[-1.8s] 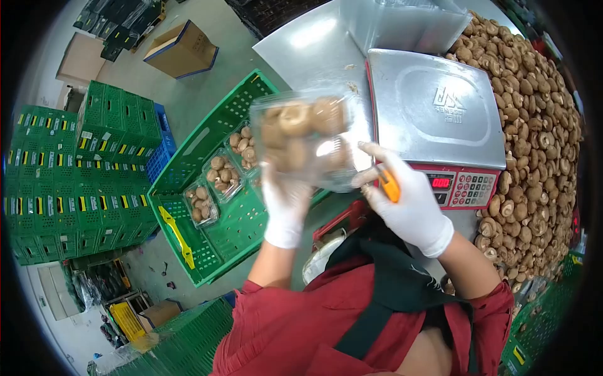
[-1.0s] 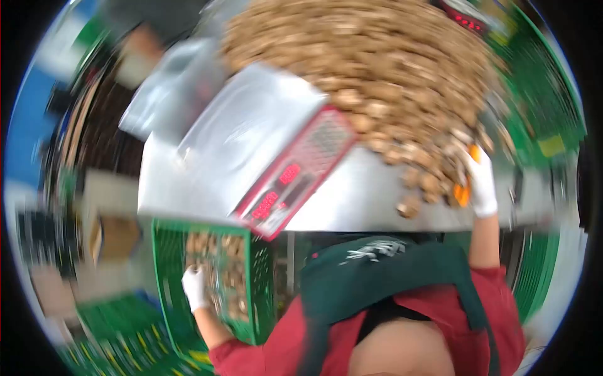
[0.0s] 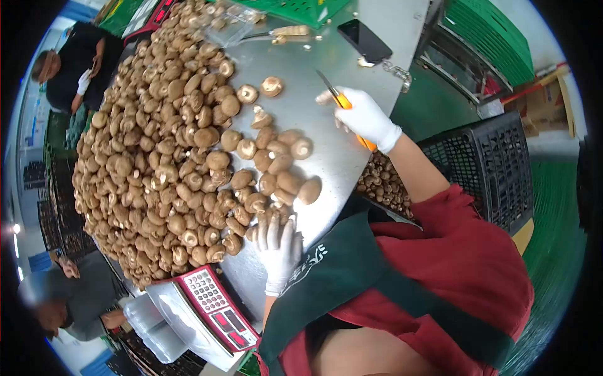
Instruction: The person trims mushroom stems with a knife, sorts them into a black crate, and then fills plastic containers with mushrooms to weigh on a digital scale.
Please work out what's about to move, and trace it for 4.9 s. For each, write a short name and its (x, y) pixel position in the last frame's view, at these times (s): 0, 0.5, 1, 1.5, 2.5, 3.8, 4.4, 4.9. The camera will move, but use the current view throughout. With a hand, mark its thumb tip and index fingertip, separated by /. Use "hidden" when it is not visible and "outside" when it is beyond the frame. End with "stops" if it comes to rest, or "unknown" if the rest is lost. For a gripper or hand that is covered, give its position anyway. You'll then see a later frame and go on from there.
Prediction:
orange utility knife: (347, 109) (267, 125) (306, 137) (424, 149) (230, 121) (271, 107) (243, 184) (303, 174)
bunch of brown mushrooms: (276, 179) (264, 185) (307, 182) (393, 168) hidden hidden hidden hidden
large brown mushroom: hidden hidden hidden hidden hidden (203, 174) (216, 200) hidden
left hand: (296, 236)/(289, 222) (295, 235)/(240, 225) (326, 209)/(275, 184) (407, 215)/(409, 176) (250, 177)/(229, 157) (185, 190)/(204, 170) (187, 229)/(214, 195) (151, 326)/(139, 318)
right hand: (339, 114)/(321, 107) (252, 133)/(239, 138) (299, 150)/(295, 158) (418, 157)/(411, 158) (235, 124)/(218, 124) (259, 116)/(244, 115) (229, 209)/(217, 177) (272, 166)/(267, 156)

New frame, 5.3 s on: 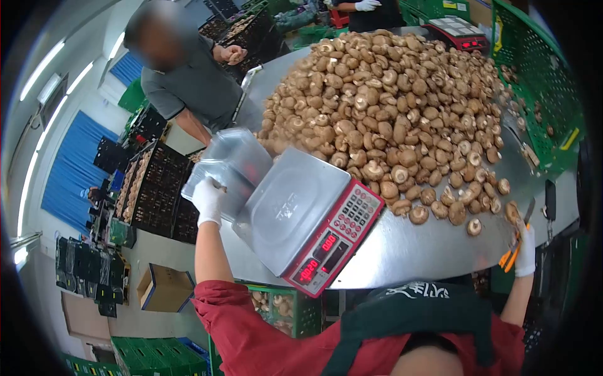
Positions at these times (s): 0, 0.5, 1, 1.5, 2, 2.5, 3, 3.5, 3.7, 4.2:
orange utility knife: (517, 240) (526, 266) (512, 295) (533, 258) (517, 211) (494, 206) (487, 224) (481, 228) (484, 226) (512, 231)
open clear clamshell box: (226, 172) (226, 161) (301, 196) (305, 191) stops
brown mushroom: (513, 213) (521, 242) (507, 278) hidden hidden hidden hidden hidden hidden hidden
round brown mushroom: hidden hidden hidden (495, 168) (505, 160) (498, 182) (489, 206) (493, 204) (492, 206) (492, 189)
left hand: (225, 190)/(215, 189) (206, 168)/(201, 169) (302, 223)/(296, 211) (470, 178)/(481, 162) (474, 166)/(472, 165) (482, 207)/(470, 180) (468, 232)/(473, 200) (467, 228)/(482, 202) (468, 229)/(480, 204) (468, 206)/(468, 192)
right hand: (520, 221)/(514, 215) (527, 248)/(523, 240) (509, 283)/(510, 275) (528, 254)/(527, 247) (508, 205)/(506, 200) (486, 206)/(484, 196) (478, 224)/(481, 213) (477, 230)/(481, 220) (479, 228)/(483, 219) (507, 227)/(509, 229)

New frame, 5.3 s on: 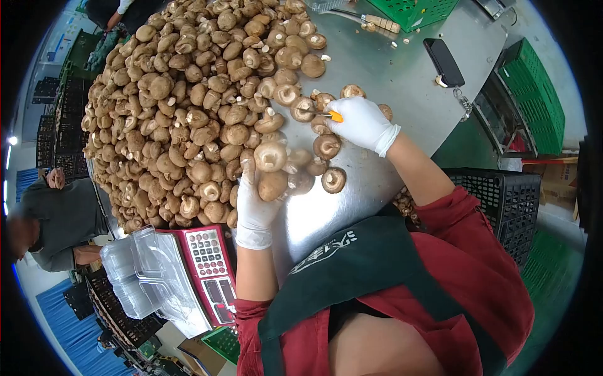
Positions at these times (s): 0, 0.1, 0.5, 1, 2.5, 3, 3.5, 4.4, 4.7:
orange utility knife: (334, 116) (335, 116) (349, 123) (417, 130) (379, 107) (387, 114) (474, 177) (541, 226) hidden
black plastic crate: (495, 207) (495, 207) (495, 207) (495, 207) (495, 207) (495, 207) (495, 207) (496, 224) (499, 248)
round brown mushroom: (271, 185) (271, 189) (271, 206) (157, 295) stops
brown mushroom with pale underside: (270, 156) (266, 161) (266, 178) (138, 292) (177, 300) stops
bunch of brown mushrooms: hidden hidden hidden (315, 154) (342, 139) (354, 141) (437, 178) hidden hidden
left hand: (251, 162)/(267, 150) (247, 169)/(267, 155) (252, 179)/(268, 166) (139, 279)/(127, 274) (352, 178)/(309, 138) (378, 147)/(354, 119) (442, 203)/(452, 180) (404, 219)/(418, 213) (412, 204)/(414, 189)
right hand: (330, 121)/(334, 117) (330, 121)/(334, 117) (322, 123)/(322, 128) (398, 125)/(394, 121) (361, 99)/(336, 100) (366, 111)/(355, 114) (466, 174)/(459, 174) (533, 229)/(536, 233) (549, 267)/(549, 272)

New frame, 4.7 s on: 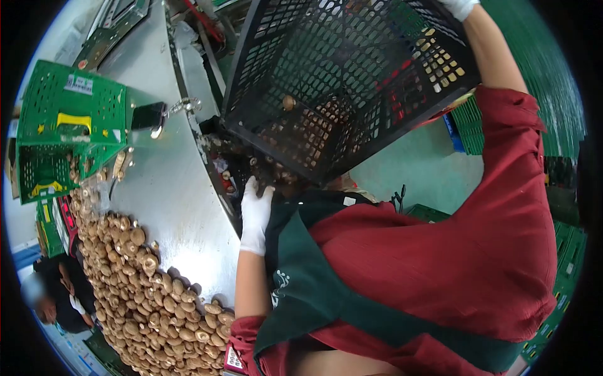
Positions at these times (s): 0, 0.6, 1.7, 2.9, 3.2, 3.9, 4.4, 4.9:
orange utility knife: hidden hidden (374, 71) (390, 81) (337, 152) (334, 161) (335, 159) (350, 156)
black plastic crate: (344, 85) (364, 67) (308, 109) (308, 122) (308, 116) (299, 126) (300, 127) (309, 125)
left hand: (266, 187)/(255, 177) (282, 124)/(277, 112) (252, 163)/(235, 154) (240, 219)/(229, 198) (244, 216)/(238, 197) (243, 219)/(234, 202) (241, 223)/(235, 205) (242, 214)/(241, 199)

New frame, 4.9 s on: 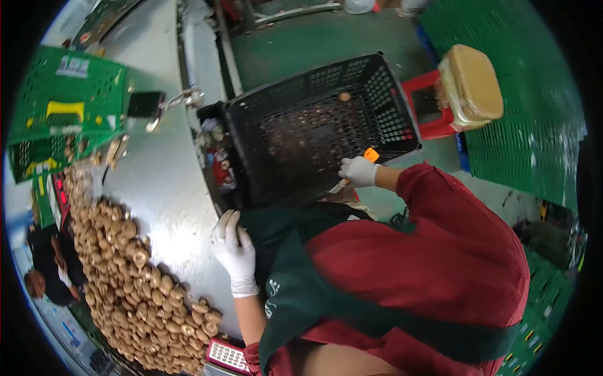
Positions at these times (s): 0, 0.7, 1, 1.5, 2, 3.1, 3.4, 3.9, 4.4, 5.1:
orange utility knife: (356, 169) (367, 146) (380, 137) (286, 172) (151, 229) (147, 209) stops
black plastic crate: (318, 132) (309, 120) (316, 128) (308, 128) (208, 192) stops
brown mushroom: hidden hidden hidden hidden hidden hidden hidden (162, 311) (171, 287) hidden
brown mushroom: hidden hidden hidden hidden hidden hidden hidden hidden (182, 341) (198, 341)
left hand: (237, 228)/(238, 214) (233, 307)/(215, 298) outside (221, 349)/(188, 336) (159, 311)/(143, 319) (199, 319)/(184, 325) (190, 325)/(176, 326) (157, 325)/(153, 316) (179, 354)/(173, 337) (199, 334)/(190, 333)
right hand: (350, 187)/(346, 178) (352, 179)/(345, 164) (362, 170)/(358, 162) (359, 170)/(350, 163) (146, 254)/(138, 254) (175, 309)/(159, 309) (172, 294)/(162, 296) (159, 275)/(145, 282) (174, 270)/(163, 275) (163, 291)/(154, 287)

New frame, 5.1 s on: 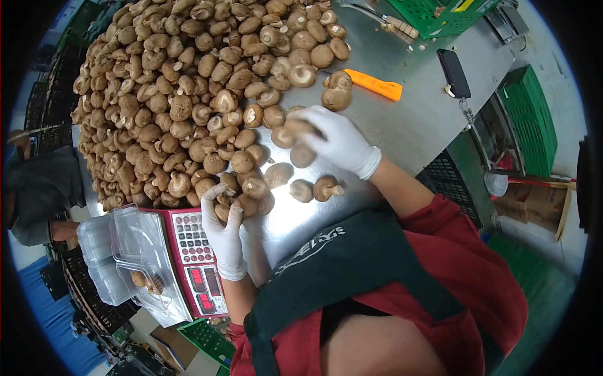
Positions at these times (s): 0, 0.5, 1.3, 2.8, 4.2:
brown mushroom: (300, 128) (346, 113) hidden hidden hidden
handful of brown mushrooms: hidden hidden (331, 187) (307, 174) (140, 281)
left hand: (239, 205)/(227, 189) (299, 174)/(295, 149) (274, 194)/(270, 169) (266, 203)/(251, 174) (252, 243)/(220, 220)
right hand: (301, 136)/(293, 116) (363, 103)/(339, 95) (354, 188)/(329, 180) (303, 137)/(273, 163) (299, 148)/(284, 135)

